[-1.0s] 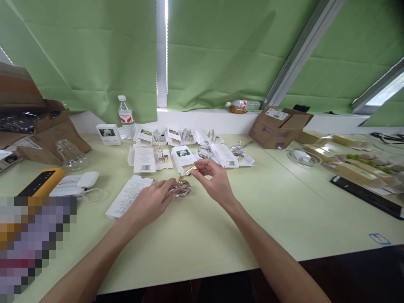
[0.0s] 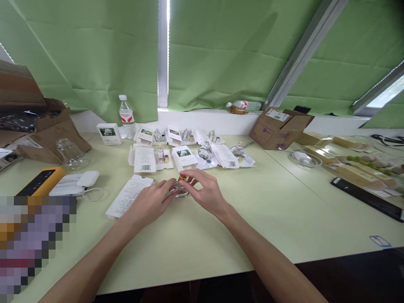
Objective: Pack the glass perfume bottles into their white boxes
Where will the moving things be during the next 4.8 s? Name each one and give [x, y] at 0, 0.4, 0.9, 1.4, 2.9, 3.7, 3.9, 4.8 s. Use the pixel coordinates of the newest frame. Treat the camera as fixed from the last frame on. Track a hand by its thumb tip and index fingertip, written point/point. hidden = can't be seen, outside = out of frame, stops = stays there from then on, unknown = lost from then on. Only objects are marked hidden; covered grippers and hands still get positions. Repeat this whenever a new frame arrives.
right hand: [183, 182]/[179, 174] [185, 182]/[179, 176] [184, 180]/[178, 178] [185, 179]/[179, 178] [184, 178]/[181, 175] [184, 178]/[182, 179] [183, 178]/[184, 183] [182, 177]/[186, 186]

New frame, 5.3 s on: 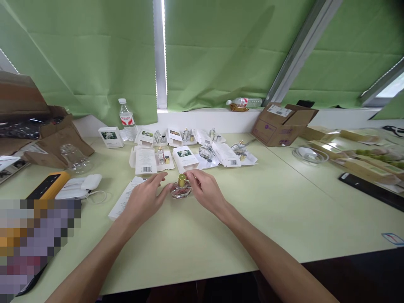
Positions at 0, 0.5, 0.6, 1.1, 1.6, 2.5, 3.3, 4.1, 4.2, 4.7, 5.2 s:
gold perfume cap: [182, 180] [182, 180] [182, 179] [182, 180] [185, 177] [188, 175] [189, 175] [189, 175] [189, 176] [198, 169] [209, 169]
round glass perfume bottle: [181, 191] [181, 191] [181, 191] [180, 190] [184, 187] [186, 185] [187, 184] [187, 184] [187, 184] [193, 175] [195, 172]
white perfume box: [126, 199] [126, 199] [126, 199] [140, 201] [161, 201] [164, 202] [164, 206] [167, 173] [167, 174] [175, 180] [172, 181]
left hand: [170, 185]/[168, 176] [148, 172]/[142, 175] [141, 171]/[132, 177] [151, 193]/[135, 187] [165, 192]/[157, 177] [167, 191]/[157, 180] [169, 192]/[162, 190] [164, 179]/[161, 181] [166, 182]/[164, 185] [169, 188]/[170, 190] [167, 188]/[168, 189]
right hand: [190, 175]/[183, 179] [195, 185]/[184, 176] [196, 188]/[184, 178] [180, 191]/[183, 187] [183, 188]/[188, 187] [186, 185]/[192, 185] [186, 185]/[193, 185] [185, 184]/[193, 185] [186, 184]/[190, 182] [191, 175]/[200, 178] [197, 177]/[203, 172]

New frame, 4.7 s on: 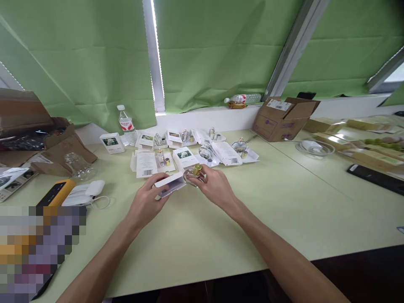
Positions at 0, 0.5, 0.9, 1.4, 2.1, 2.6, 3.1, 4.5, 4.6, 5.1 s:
gold perfume cap: [197, 170] [207, 169] [191, 198] [190, 200] [189, 195] [189, 196] [184, 204] [180, 201] [180, 201] [177, 200]
round glass perfume bottle: [193, 176] [193, 173] [175, 193] [171, 196] [173, 192] [174, 194] [172, 198] [171, 197] stops
white perfume box: [170, 183] [168, 184] [169, 183] [169, 183] [171, 182] [173, 185] [171, 190] stops
left hand: [169, 191]/[170, 193] [167, 190]/[168, 191] [167, 191]/[174, 185] [167, 194]/[174, 186] [167, 195]/[166, 184] [173, 198]/[163, 181] [169, 195]/[176, 185] [173, 197]/[177, 187] stops
right hand: [191, 176]/[200, 179] [195, 178]/[200, 172] [186, 199]/[178, 189] [183, 201]/[175, 191] [186, 195]/[177, 186] [186, 197]/[178, 189] [183, 202]/[174, 197] [186, 206]/[175, 196] [184, 206]/[174, 196] [178, 207]/[173, 197]

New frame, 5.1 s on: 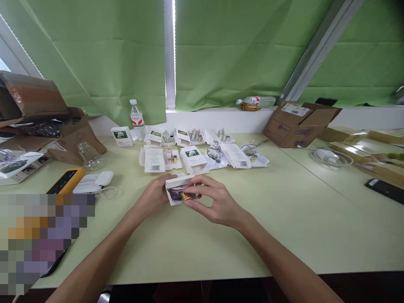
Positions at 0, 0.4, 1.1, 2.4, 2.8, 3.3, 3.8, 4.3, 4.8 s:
gold perfume cap: [187, 197] [185, 196] [184, 194] [183, 195] [184, 194] [186, 192] [188, 188] [189, 188] [187, 185]
round glass perfume bottle: [179, 194] [179, 192] [179, 192] [178, 192] [179, 192] [181, 192] [182, 189] [184, 188] [183, 186]
right hand: [188, 205]/[183, 194] [187, 203]/[184, 193] [186, 202]/[184, 193] [186, 198]/[190, 201] [186, 197]/[194, 202] [189, 196]/[196, 201] [192, 192]/[193, 195] [205, 178]/[206, 184] [202, 188]/[199, 185]

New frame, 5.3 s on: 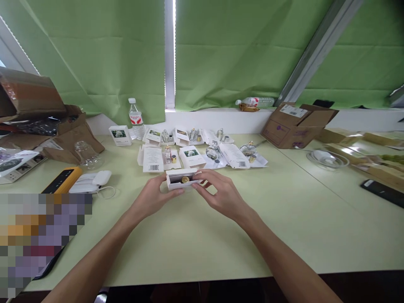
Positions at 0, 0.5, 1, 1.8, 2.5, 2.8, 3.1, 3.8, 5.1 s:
left hand: [183, 189]/[181, 176] [175, 184]/[176, 173] [178, 183]/[172, 177] [176, 180]/[172, 177] [174, 179]/[172, 175] [173, 178]/[171, 174] [173, 178]/[172, 174] [174, 179]/[175, 176] [177, 184]/[176, 180]
right hand: [196, 187]/[193, 181] [197, 184]/[194, 178] [199, 183]/[197, 181] [199, 183]/[198, 181] [199, 181]/[198, 170] [199, 182]/[196, 174] [199, 182]/[196, 175] [199, 182]/[195, 176] [199, 181]/[191, 173]

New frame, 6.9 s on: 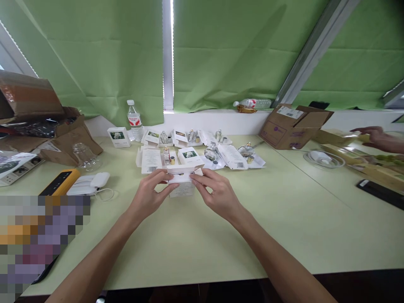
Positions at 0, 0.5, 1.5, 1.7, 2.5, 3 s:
left hand: [176, 186]/[174, 181] [177, 185]/[178, 179] [176, 185]/[164, 171] [176, 185]/[167, 175] [176, 185]/[172, 176] [175, 186]/[175, 179]
right hand: [198, 182]/[189, 179] [198, 182]/[189, 180] [197, 183]/[197, 169] [197, 183]/[194, 171] [197, 183]/[189, 172] [197, 183]/[188, 174]

